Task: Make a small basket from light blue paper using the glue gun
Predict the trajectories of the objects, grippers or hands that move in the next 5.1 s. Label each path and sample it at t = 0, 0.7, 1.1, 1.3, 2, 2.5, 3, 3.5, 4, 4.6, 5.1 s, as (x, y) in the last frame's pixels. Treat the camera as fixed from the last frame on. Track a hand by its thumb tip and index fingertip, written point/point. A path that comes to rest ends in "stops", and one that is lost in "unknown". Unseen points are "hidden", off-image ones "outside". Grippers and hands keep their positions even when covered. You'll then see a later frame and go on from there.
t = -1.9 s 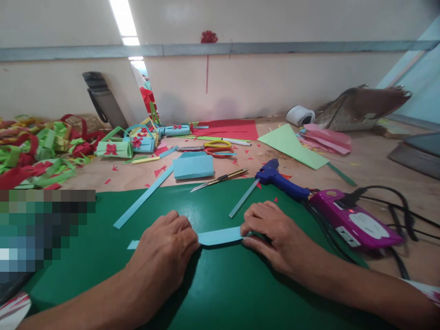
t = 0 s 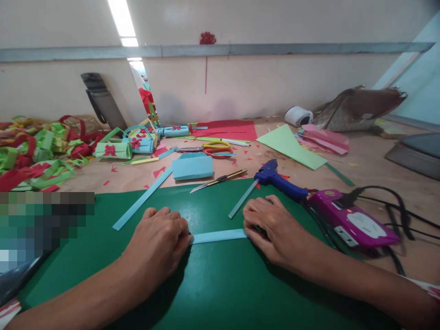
light blue folded paper strip: (203, 238) (211, 236) (200, 238) (200, 237) (203, 238) (206, 238) (203, 237) (204, 238) (213, 238) (199, 240) (193, 242)
left hand: (188, 233)/(182, 245) (186, 237)/(209, 232) (189, 246)/(211, 237) (188, 246)/(210, 237) (188, 243)/(201, 237) (185, 241)/(201, 235) (187, 243)/(201, 237) (186, 241)/(200, 237) (193, 234)/(206, 231) (185, 241)/(184, 249) (176, 243)/(171, 255)
right hand: (248, 225)/(255, 237) (238, 238)/(217, 231) (238, 250)/(228, 243) (264, 247)/(257, 245) (227, 246)/(214, 239) (278, 241)/(257, 229) (227, 254)/(209, 242) (276, 249)/(254, 239) (260, 228)/(243, 229) (220, 238)/(220, 238) (220, 237)/(222, 240)

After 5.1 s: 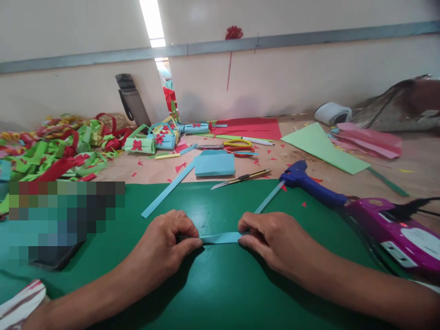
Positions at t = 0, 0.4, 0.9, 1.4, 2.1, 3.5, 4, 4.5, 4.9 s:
light blue folded paper strip: (217, 238) (214, 240) (213, 240) (211, 239) (212, 239) (215, 240) (232, 243) (243, 232) (251, 220)
left hand: (200, 237)/(195, 248) (198, 234)/(190, 252) (190, 232)/(184, 248) (186, 233)/(182, 246) (186, 234)/(182, 245) (153, 256)/(177, 248) (232, 268)/(223, 248) (231, 229)/(230, 240) (214, 214)/(221, 225)
right hand: (243, 237)/(246, 241) (245, 238)/(247, 242) (245, 238)/(248, 243) (244, 238)/(247, 243) (245, 238)/(248, 242) (246, 238)/(238, 234) (253, 246)/(247, 250) (256, 231)/(244, 224) (277, 221)/(260, 222)

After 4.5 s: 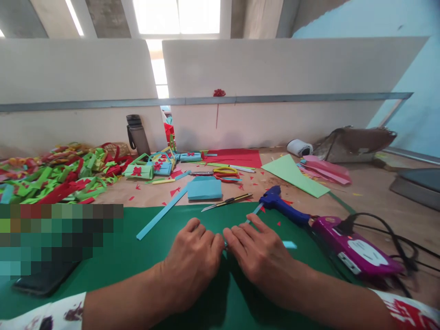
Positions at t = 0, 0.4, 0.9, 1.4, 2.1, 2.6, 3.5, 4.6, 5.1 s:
light blue folded paper strip: (225, 245) (233, 233) (237, 220) (222, 227) (217, 211) (223, 230) (233, 199) (205, 220) (215, 219)
left hand: (216, 242)/(216, 254) (202, 229)/(207, 240) (196, 215)/(200, 206) (190, 222)/(193, 234) (174, 207)/(181, 215) (200, 225)/(203, 236) unknown
right hand: (234, 242)/(226, 238) (249, 232)/(239, 236) (253, 221)/(244, 228) (245, 223)/(239, 231) (263, 212)/(250, 215) (233, 225)/(228, 215) (246, 212)/(246, 226) (219, 228)/(231, 240) (216, 234)/(235, 242)

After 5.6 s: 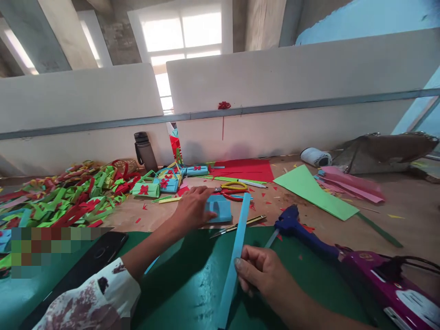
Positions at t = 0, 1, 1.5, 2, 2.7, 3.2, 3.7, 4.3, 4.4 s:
light blue folded paper strip: (237, 254) (237, 261) (213, 274) stops
light blue paper basket body: (218, 209) (201, 217) (216, 247) (216, 254) (179, 241) (183, 245) (195, 248) (198, 240) (198, 239)
dark blue hot glue gun: (298, 227) (298, 227) (298, 227) (298, 227) (298, 227) (298, 227) (285, 225) (270, 222) (273, 221)
left hand: (214, 214)/(216, 193) (194, 236)/(202, 209) (207, 270)/(207, 242) (213, 286)/(215, 262) (187, 242)/(184, 213) (192, 241)/(183, 210) (200, 280)/(220, 277) (207, 275)/(214, 269) (208, 275)/(213, 268)
right hand: (230, 258)/(240, 274) (236, 261)/(248, 280) (241, 276)/(239, 227) (243, 281)/(228, 263) (233, 271)/(229, 268) (267, 234)/(271, 234) unknown

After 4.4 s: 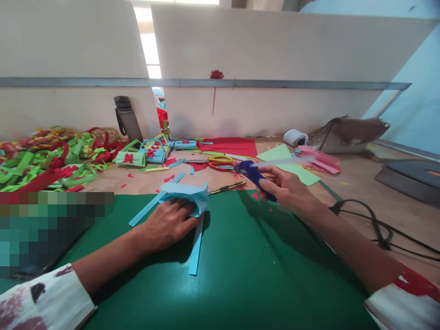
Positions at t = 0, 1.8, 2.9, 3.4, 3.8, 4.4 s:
light blue paper basket body: (186, 197) (187, 190) stops
dark blue hot glue gun: (254, 176) (248, 229) (234, 233) (232, 231) (234, 230) (241, 224)
left hand: (194, 221)/(199, 218) (194, 211)/(195, 211) (200, 225)/(196, 212) (201, 225)/(196, 213) (201, 224)/(196, 212) (198, 221)/(198, 212)
right hand: (255, 181)/(253, 173) (265, 259)/(251, 252) (249, 259)/(256, 255) (247, 254)/(258, 253) (248, 253)/(253, 246) (251, 242)/(260, 247)

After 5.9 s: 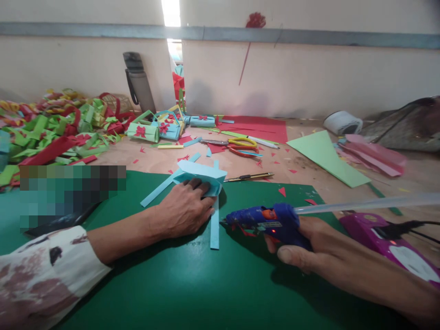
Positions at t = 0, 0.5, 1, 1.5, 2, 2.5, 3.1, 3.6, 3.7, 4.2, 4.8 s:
dark blue hot glue gun: (269, 225) (271, 226) (269, 228) (274, 234) (272, 235) (272, 236) (266, 241) (301, 177) (294, 178) (273, 183) (294, 185)
left hand: (213, 209)/(214, 200) (213, 210)/(214, 200) (214, 210)/(214, 200) (213, 209)/(213, 200) (213, 209)/(213, 201) (214, 209)/(213, 201) (213, 209)/(213, 200) (213, 207)/(215, 202) (213, 207)/(216, 203) (212, 207)/(217, 202) (203, 198)/(215, 191)
right hand: (274, 247)/(279, 252) (276, 246)/(281, 252) (277, 248)/(277, 249) (286, 260)/(275, 253) (285, 260)/(276, 254) (283, 262)/(275, 258) (282, 268)/(276, 268) (298, 189)/(297, 160) (298, 190)/(299, 161) (293, 194)/(275, 171) (242, 211)/(230, 197)

